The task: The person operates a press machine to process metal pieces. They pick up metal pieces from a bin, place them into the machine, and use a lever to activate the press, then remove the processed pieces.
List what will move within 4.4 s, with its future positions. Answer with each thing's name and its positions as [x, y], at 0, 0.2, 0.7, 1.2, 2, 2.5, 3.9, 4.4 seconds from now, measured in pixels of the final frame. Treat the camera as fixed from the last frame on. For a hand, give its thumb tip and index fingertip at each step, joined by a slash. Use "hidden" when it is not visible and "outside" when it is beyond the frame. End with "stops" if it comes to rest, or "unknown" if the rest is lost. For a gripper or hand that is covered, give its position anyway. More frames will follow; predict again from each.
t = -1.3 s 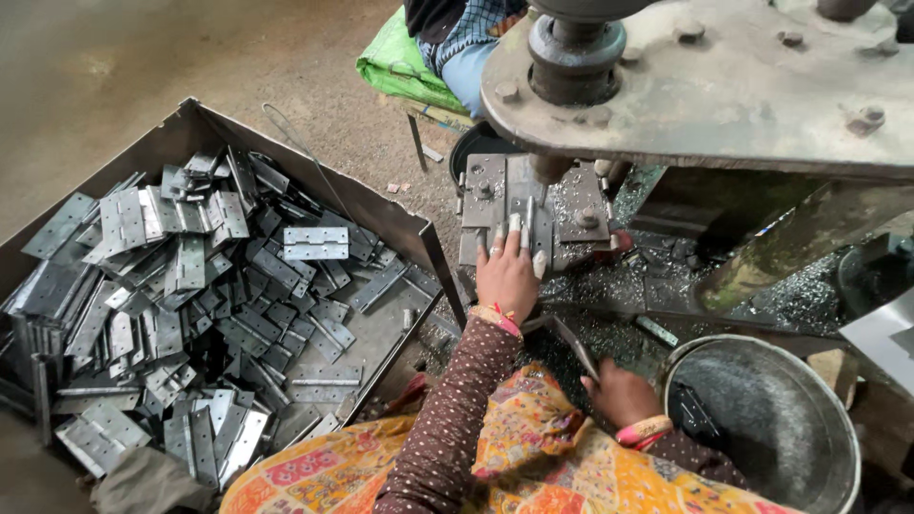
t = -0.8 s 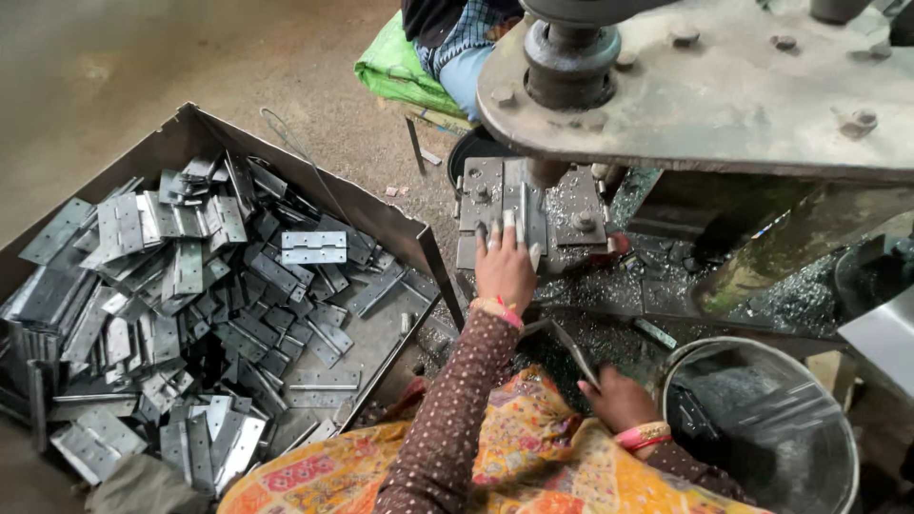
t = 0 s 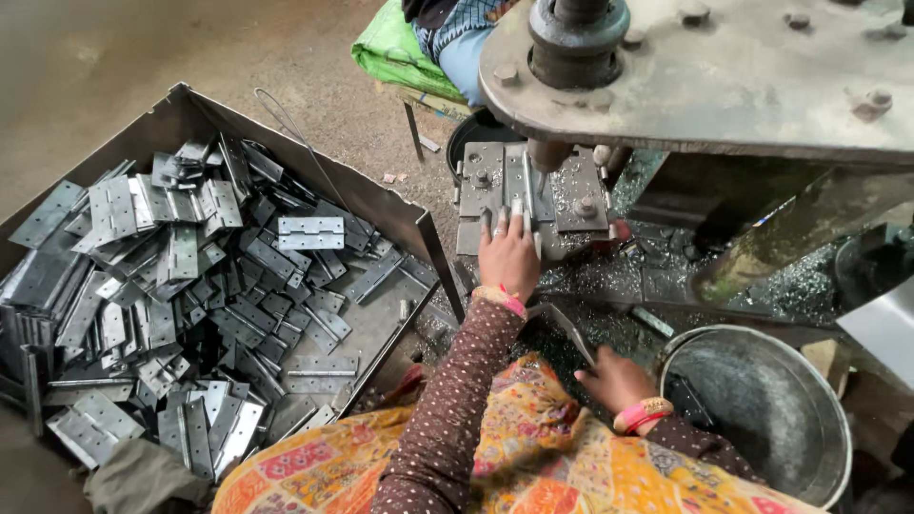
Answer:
steel butt hinge: hidden hidden hidden hidden [504, 231] [537, 227] [532, 195] [536, 193]
bent metal press lever: [574, 336] [587, 322] [619, 335] [616, 328] [589, 336] [591, 334] [585, 334] [586, 346]
left hand: [534, 232]/[525, 230] [531, 221]/[524, 226] [455, 259]/[444, 237] [261, 353]/[247, 353] [506, 267]/[487, 232] [542, 259]/[529, 255] [536, 255]/[530, 250] [539, 244]/[532, 244]
right hand: [578, 369]/[604, 362] [583, 352]/[612, 343] [616, 364]/[642, 357] [626, 369]/[650, 356] [590, 368]/[617, 360] [591, 366]/[620, 357] [589, 376]/[619, 369] [587, 380]/[613, 377]

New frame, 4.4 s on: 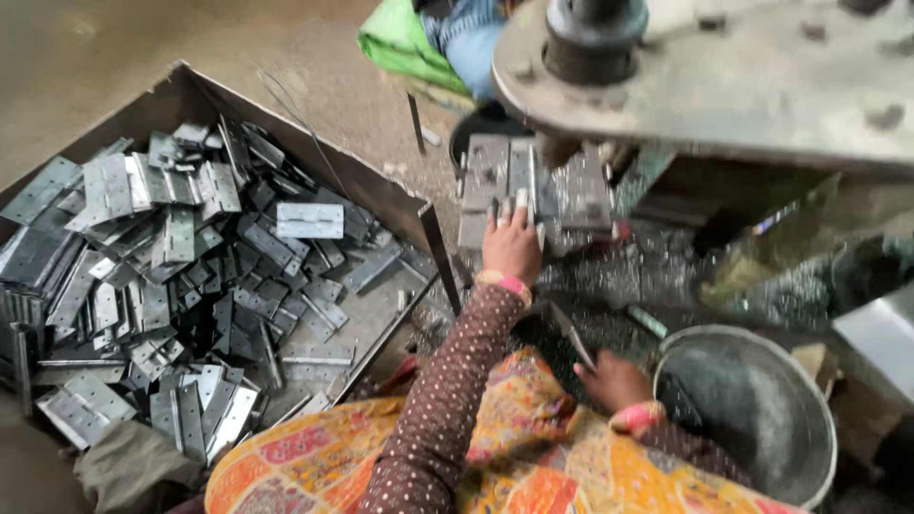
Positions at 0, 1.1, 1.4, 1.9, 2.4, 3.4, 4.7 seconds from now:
steel butt hinge: [531, 183] [550, 256] [493, 226] [532, 229] [527, 216] [528, 184] [519, 156]
bent metal press lever: [574, 337] [572, 320] [572, 320] [573, 311] [572, 328] [577, 332] [584, 325]
left hand: [532, 234]/[525, 234] [526, 282]/[530, 268] [539, 233]/[523, 211] [536, 263]/[521, 246] [525, 246]/[518, 229] [531, 222]/[525, 211] [505, 227]/[505, 213]
right hand: [574, 370]/[599, 368] [566, 351]/[599, 346] [569, 352]/[601, 347] [569, 347]/[599, 337] [579, 366]/[606, 355] [578, 359]/[604, 356] [597, 366]/[626, 364]

